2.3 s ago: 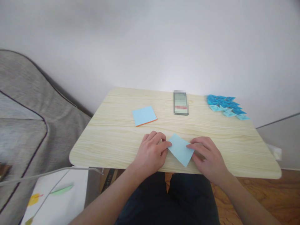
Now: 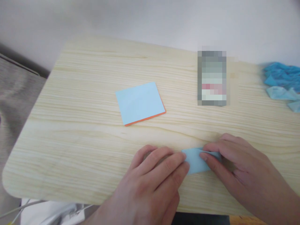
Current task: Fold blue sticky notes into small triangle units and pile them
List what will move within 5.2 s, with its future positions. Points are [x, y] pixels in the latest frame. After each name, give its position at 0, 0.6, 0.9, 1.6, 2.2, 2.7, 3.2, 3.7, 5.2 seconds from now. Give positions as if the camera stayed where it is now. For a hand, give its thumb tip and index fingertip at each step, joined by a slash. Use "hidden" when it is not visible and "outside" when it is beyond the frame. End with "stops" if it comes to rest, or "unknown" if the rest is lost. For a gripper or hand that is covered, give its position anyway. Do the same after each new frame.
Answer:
light blue sticky note: [199, 160] [201, 159] [200, 159] [201, 158] [200, 158] [200, 159] [202, 159] [206, 162] hidden
left hand: [177, 183]/[195, 168] [177, 179]/[192, 167] [176, 178]/[192, 168] [176, 177]/[192, 168] [180, 181]/[194, 172] [178, 178]/[192, 171] [182, 181]/[195, 172] [194, 180]/[198, 170] unknown
right hand: [204, 157]/[206, 159] [208, 153]/[210, 148] [208, 154]/[209, 153] [212, 153]/[217, 145] [216, 157]/[217, 148] [217, 158]/[220, 149] [218, 167]/[216, 154] [224, 170]/[218, 163] unknown

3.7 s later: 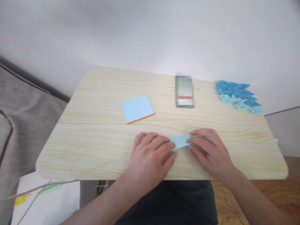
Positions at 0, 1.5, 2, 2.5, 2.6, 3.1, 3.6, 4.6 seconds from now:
light blue sticky note: [180, 142] [200, 168] [199, 174] [201, 179] [202, 179] [204, 182] [211, 195] [209, 183]
left hand: [173, 152]/[176, 147] [193, 153]/[196, 159] [190, 156]/[191, 169] [193, 160]/[195, 170] [193, 161]/[195, 172] [200, 167]/[200, 168] [203, 178]/[201, 173] [202, 173]/[192, 175]
right hand: [192, 147]/[188, 141] [212, 162]/[202, 159] [212, 166]/[209, 177] [214, 171]/[213, 184] [216, 171]/[215, 185] [218, 174]/[220, 191] [227, 180]/[222, 186] [215, 181]/[211, 184]

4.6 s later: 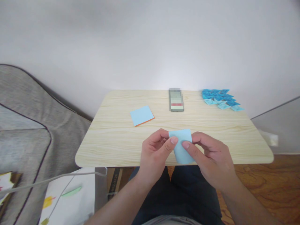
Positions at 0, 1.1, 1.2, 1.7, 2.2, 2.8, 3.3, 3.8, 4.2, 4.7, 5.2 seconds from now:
light blue sticky note: [182, 146] [182, 137] [181, 136] [177, 131] [177, 136] [177, 141] [182, 145] [184, 141] [185, 146] [187, 150] [187, 149]
left hand: [175, 138]/[173, 143] [180, 141]/[179, 150] [178, 141]/[178, 149] [178, 142]/[174, 152] [167, 134]/[166, 141] [171, 150]/[176, 145] [171, 144]/[174, 141] [177, 153]/[180, 149] [178, 152]/[176, 148] [179, 153]/[176, 149] [185, 161]/[179, 151]
right hand: [185, 145]/[185, 148] [186, 140]/[185, 140] [185, 142]/[184, 143] [184, 141]/[183, 143] [185, 141]/[184, 142] [186, 147]/[183, 146] [188, 154]/[185, 146] [189, 154]/[188, 148] [189, 155]/[191, 156] [188, 155]/[194, 157] [189, 152]/[198, 154]

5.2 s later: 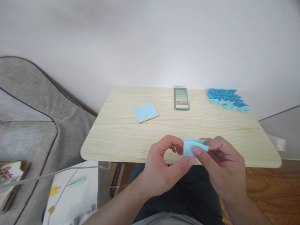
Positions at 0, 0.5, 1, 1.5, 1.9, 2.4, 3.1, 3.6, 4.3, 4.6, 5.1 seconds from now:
left hand: [192, 160]/[186, 150] [186, 153]/[184, 156] [189, 166]/[187, 154] [191, 161]/[187, 156] [190, 161]/[186, 158] [189, 160]/[185, 160] [187, 156]/[186, 156] [183, 153]/[185, 151] stops
right hand: [195, 151]/[205, 154] [192, 151]/[194, 148] [199, 150]/[203, 150] [199, 149]/[203, 148] [199, 150]/[203, 148] [199, 151]/[204, 150] [200, 152]/[212, 148] [197, 153]/[199, 146] [197, 154]/[201, 149] [197, 154]/[201, 148] [198, 154]/[202, 151]

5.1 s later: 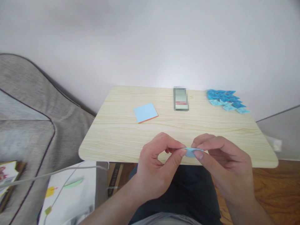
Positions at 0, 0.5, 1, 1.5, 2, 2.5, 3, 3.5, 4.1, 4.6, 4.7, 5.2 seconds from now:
light blue sticky note: [192, 152] [191, 152] [191, 152] [187, 146] [185, 144] [185, 144] [187, 147] [191, 144] [191, 146] [189, 147] [188, 146] [185, 145]
left hand: [184, 154]/[185, 151] [182, 153]/[182, 151] [182, 154]/[181, 155] [182, 148]/[180, 148] [181, 147]/[178, 146] [181, 147]/[179, 145] [182, 148]/[182, 146] [186, 149]/[187, 147] [186, 145]/[186, 149] [188, 147]/[184, 155] [189, 147]/[184, 152] [185, 141]/[182, 146]
right hand: [197, 155]/[202, 152] [197, 156]/[202, 152] [196, 156]/[201, 153] [190, 151]/[190, 144] [189, 152]/[191, 151] [189, 152]/[193, 149] [188, 152]/[189, 144] [196, 146]/[198, 145] [195, 140]/[194, 141] [193, 140]/[193, 147] [193, 142]/[194, 147] [191, 143]/[188, 146]

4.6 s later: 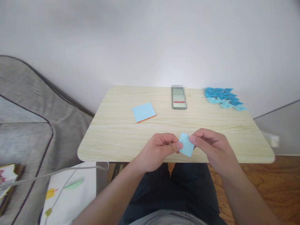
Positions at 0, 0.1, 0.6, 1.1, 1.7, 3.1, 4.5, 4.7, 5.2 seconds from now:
light blue sticky note: [187, 144] [186, 144] [183, 143] [183, 139] [181, 133] [181, 135] [180, 145] [180, 144] [177, 142]
left hand: [186, 145]/[182, 153] [186, 145]/[182, 150] [182, 138]/[180, 143] [180, 141]/[182, 139] [177, 141]/[177, 135] [176, 141]/[176, 137] [172, 140]/[176, 139] [174, 140]/[177, 139] [167, 150]/[177, 148]
right hand: [190, 138]/[191, 145] [190, 140]/[191, 145] [189, 141]/[186, 144] [190, 142]/[187, 139] [187, 143]/[188, 132] [187, 143]/[188, 131] [188, 151]/[181, 146] [188, 151]/[178, 147] [186, 150]/[182, 147]

